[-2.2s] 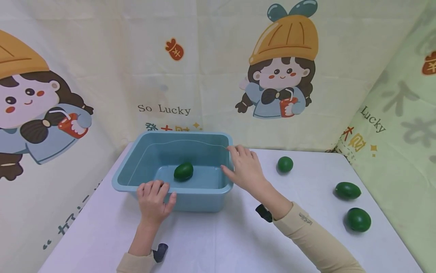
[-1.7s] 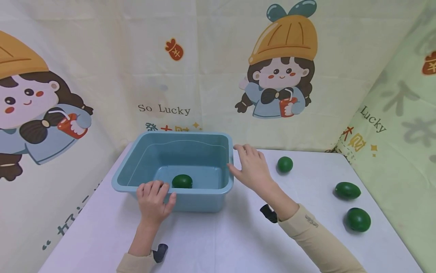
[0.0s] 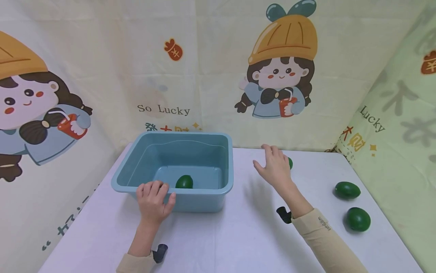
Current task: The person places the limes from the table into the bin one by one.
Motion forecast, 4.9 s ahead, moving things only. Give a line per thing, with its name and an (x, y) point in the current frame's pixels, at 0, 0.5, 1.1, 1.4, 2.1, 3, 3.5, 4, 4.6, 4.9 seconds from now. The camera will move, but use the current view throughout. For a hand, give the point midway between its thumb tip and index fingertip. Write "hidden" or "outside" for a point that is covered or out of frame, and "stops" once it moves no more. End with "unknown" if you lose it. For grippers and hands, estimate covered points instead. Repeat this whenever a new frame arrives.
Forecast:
right hand: (259, 155) (264, 155) (271, 157) (274, 157) (283, 160) (288, 164) (288, 165) stops

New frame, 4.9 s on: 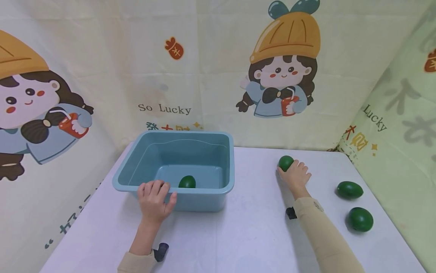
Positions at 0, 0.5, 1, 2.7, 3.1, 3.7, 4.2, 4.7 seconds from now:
green lime: (286, 163) (286, 163) (286, 163) (286, 162) (283, 161) (280, 159) (278, 158) (275, 157)
right hand: (290, 168) (289, 167) (289, 167) (288, 166) (287, 164) (284, 163) (281, 162) (279, 161)

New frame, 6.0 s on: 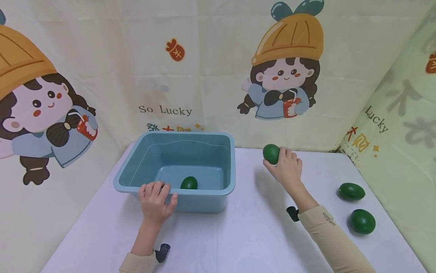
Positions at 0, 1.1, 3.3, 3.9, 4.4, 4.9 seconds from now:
green lime: (271, 154) (268, 152) (246, 151) (240, 152) (236, 153) (229, 156)
right hand: (274, 157) (270, 154) (247, 153) (242, 154) (236, 155) (230, 158)

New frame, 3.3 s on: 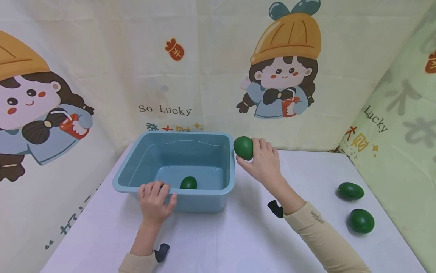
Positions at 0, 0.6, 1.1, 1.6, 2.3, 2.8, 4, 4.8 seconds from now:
green lime: (244, 148) (238, 149) (233, 150) (227, 153) (221, 154) (218, 155) (167, 183) hidden
right hand: (245, 150) (239, 151) (234, 152) (227, 155) (222, 157) (219, 158) (219, 154) (236, 155)

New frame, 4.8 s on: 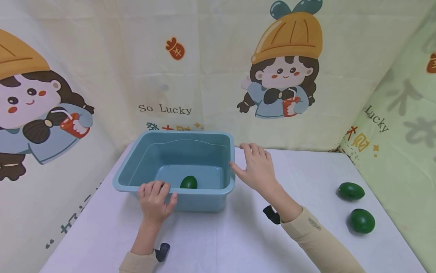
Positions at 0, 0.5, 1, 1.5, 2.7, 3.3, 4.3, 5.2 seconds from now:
right hand: (236, 155) (249, 159) (259, 164) (270, 167) (295, 177) (310, 183) (332, 195) (353, 207)

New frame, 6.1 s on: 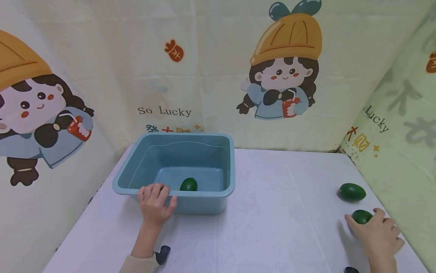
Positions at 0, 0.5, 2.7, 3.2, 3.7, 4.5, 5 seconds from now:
green lime: (362, 219) (363, 219) (363, 218) (363, 215) (364, 214) (361, 209) (355, 205)
right hand: (365, 217) (369, 221) (368, 226) (369, 225) (370, 221) (366, 216) (359, 212)

